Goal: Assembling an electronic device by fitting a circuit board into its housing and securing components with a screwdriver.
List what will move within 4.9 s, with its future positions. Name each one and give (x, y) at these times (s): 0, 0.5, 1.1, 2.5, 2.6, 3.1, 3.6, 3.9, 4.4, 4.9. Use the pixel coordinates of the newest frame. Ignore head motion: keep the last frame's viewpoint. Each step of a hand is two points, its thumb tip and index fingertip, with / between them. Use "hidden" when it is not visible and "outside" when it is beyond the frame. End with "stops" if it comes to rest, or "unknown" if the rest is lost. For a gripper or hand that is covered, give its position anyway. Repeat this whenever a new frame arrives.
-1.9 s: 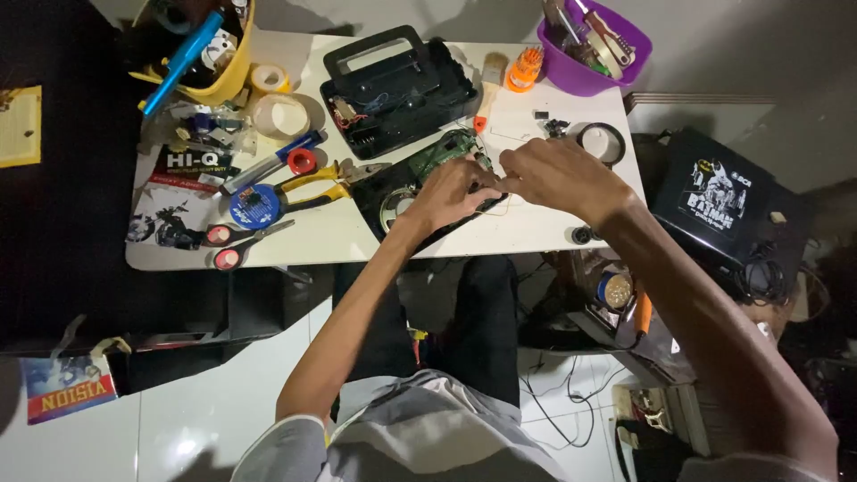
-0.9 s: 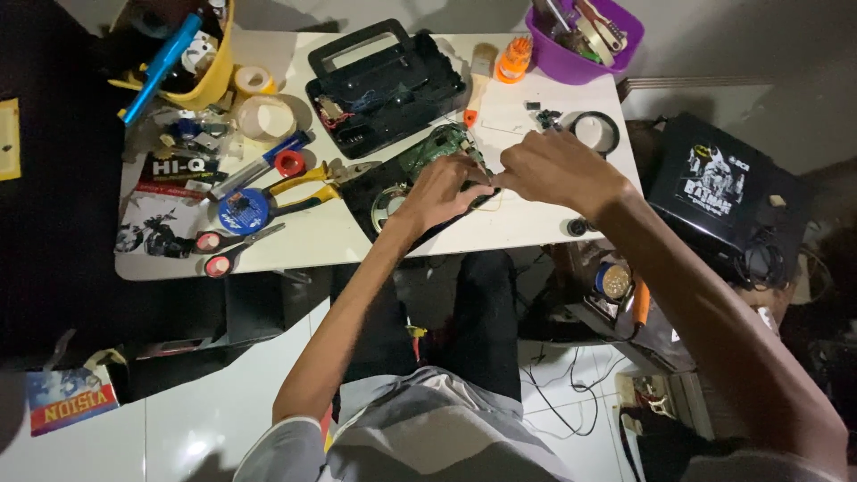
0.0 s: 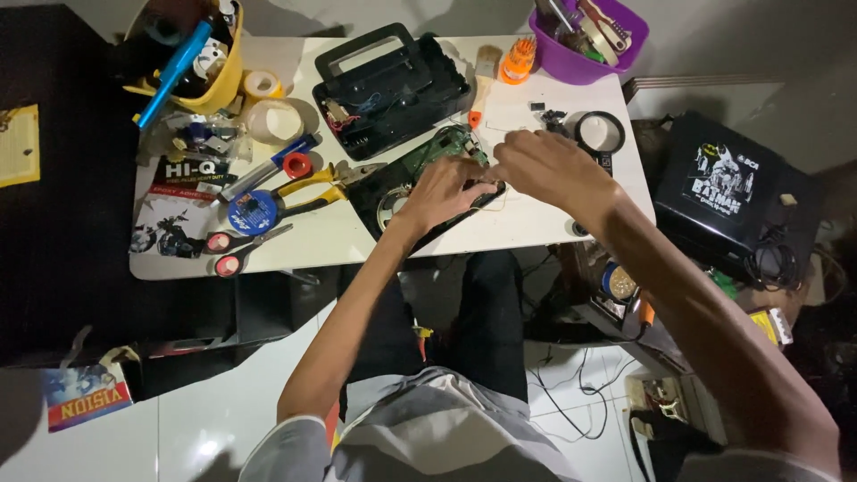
right hand: (509, 172)/(516, 175) (498, 178)/(521, 177) (497, 188)/(503, 173) (492, 177)/(510, 176) (492, 181)/(511, 180) (498, 181)/(506, 173) (500, 173)/(508, 160) (503, 180)/(501, 172) (495, 177)/(512, 171) (495, 184)/(521, 190)

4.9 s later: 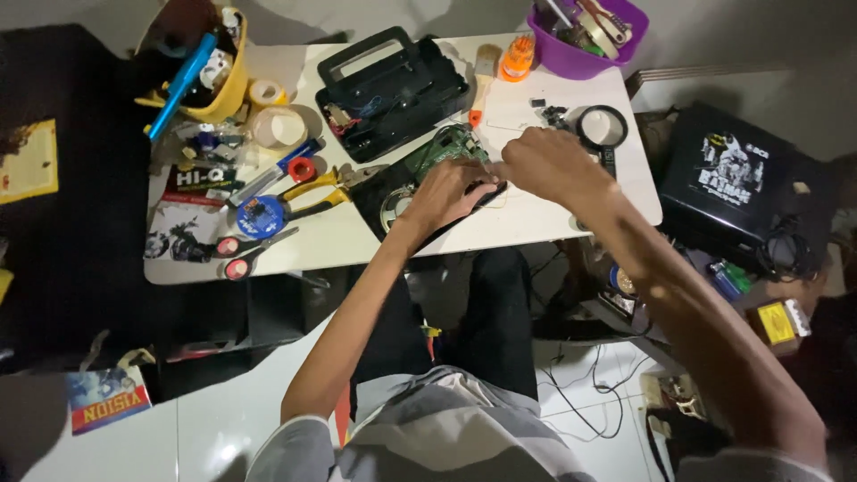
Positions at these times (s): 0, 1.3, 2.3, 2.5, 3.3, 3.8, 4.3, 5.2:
right hand: (495, 180)/(522, 185) (492, 179)/(516, 183) (495, 176)/(512, 175) (499, 173)/(508, 167) (498, 176)/(505, 171) (503, 170)/(512, 167) (497, 177)/(514, 178) (504, 179)/(525, 182)

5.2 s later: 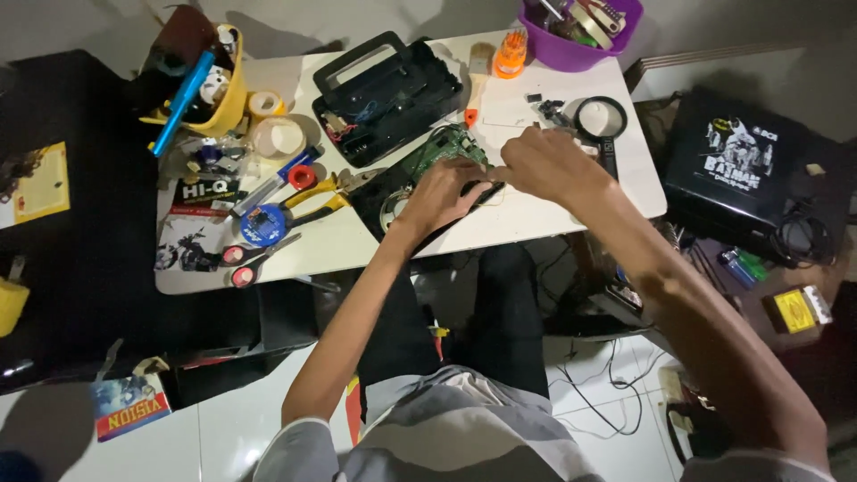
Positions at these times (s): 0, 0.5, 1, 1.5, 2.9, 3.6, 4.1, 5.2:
small orange and black screwdriver: hidden hidden hidden (497, 180) hidden hidden (533, 176) (515, 182)
left hand: (492, 183)/(493, 183) (487, 185)/(489, 183) (481, 184)/(488, 183) (481, 184)/(488, 186) (491, 184)/(493, 185) (487, 191)/(490, 183) (447, 220)/(425, 183) (453, 225)/(422, 197)
right hand: (499, 177)/(521, 179) (491, 179)/(504, 178) (484, 185)/(507, 174) (491, 182)/(507, 163) (489, 179)/(507, 181) (485, 181)/(511, 182) (522, 188)/(527, 176) (504, 193)/(494, 167)

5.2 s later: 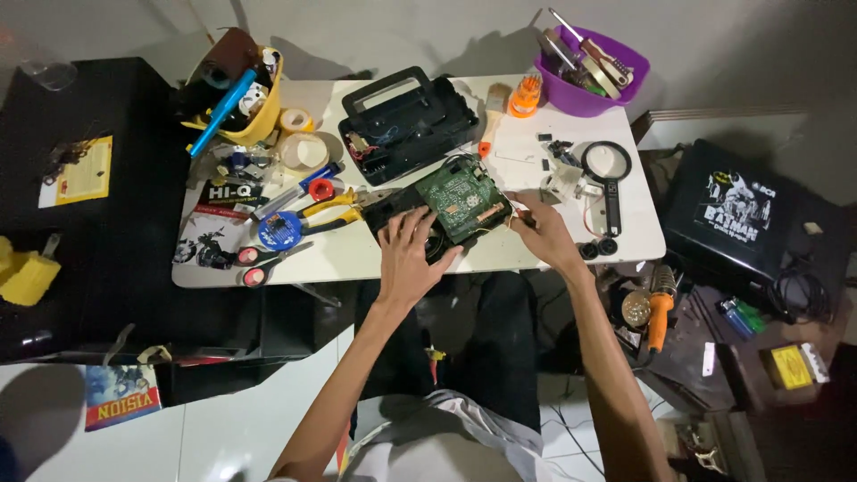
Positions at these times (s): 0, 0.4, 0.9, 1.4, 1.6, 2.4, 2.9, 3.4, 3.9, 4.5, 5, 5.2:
small orange and black screwdriver: (524, 213) (527, 209) (530, 213) (554, 217) (551, 218) (533, 221) (531, 221) (534, 227) (480, 252) (534, 241) (528, 222) (534, 223)
left hand: (461, 247)/(435, 218) (460, 246)/(435, 217) (459, 246)/(435, 216) (473, 232)/(457, 224) (471, 227)/(459, 225) (470, 224)/(465, 224) (471, 225)/(466, 218) (408, 234)/(409, 224) (413, 243)/(408, 225) (417, 277)/(384, 216) (418, 275)/(378, 215) (375, 236)/(355, 208)
right hand: (512, 222)/(505, 196) (510, 219)/(514, 227) (513, 219)/(512, 230) (533, 216)/(529, 197) (532, 218)/(530, 205) (520, 222)/(519, 216) (518, 224)/(516, 213) (522, 226)/(519, 208) (470, 253)/(465, 234) (516, 240)/(519, 234) (511, 224)/(513, 203) (517, 231)/(519, 216)

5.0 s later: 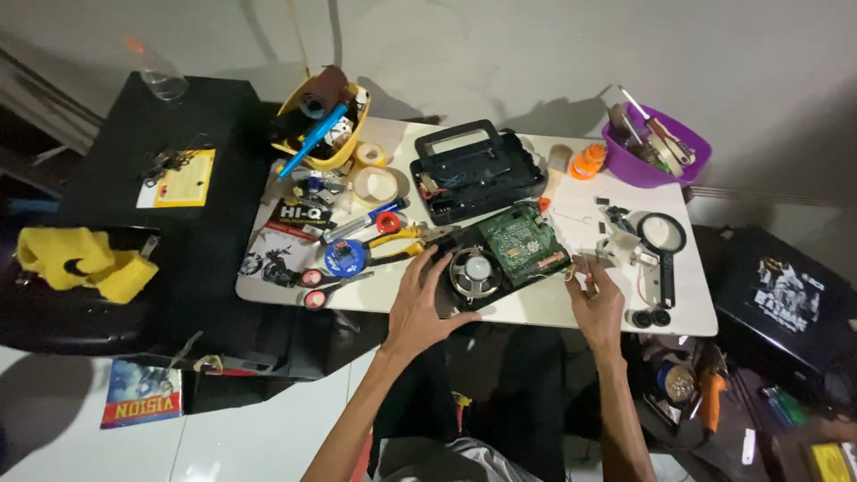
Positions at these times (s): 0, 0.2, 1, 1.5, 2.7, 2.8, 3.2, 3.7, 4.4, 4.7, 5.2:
left hand: (482, 318)/(450, 254) (445, 273)/(429, 244) (404, 254)/(402, 246) (391, 258)/(390, 248) (394, 258)/(392, 249) (395, 258)/(393, 251) (393, 255)/(392, 248) (397, 255)/(395, 250) stops
right hand: (571, 278)/(575, 259) (574, 286)/(577, 271) (573, 284)/(576, 286) stops

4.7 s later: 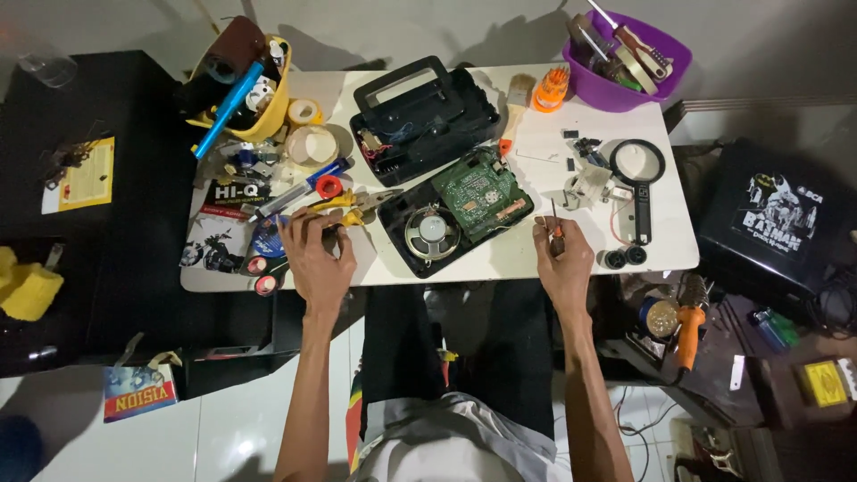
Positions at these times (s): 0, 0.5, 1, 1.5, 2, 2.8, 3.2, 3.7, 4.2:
small orange and black screwdriver: (557, 232) (557, 230) (558, 232) (539, 258) stops
left hand: (339, 227)/(336, 220) (339, 225)/(336, 218) (342, 227)/(341, 219) (345, 228)/(345, 220) (435, 276)/(423, 253) (446, 273)/(442, 275) (446, 262)/(437, 267) (441, 252)/(433, 261) (434, 247)/(422, 256)
right hand: (540, 228)/(543, 234) (535, 228)/(542, 236) (539, 230)/(543, 233) (523, 252)/(532, 256) (530, 257)/(536, 260) (527, 263)/(533, 259) (524, 270)/(531, 261) stops

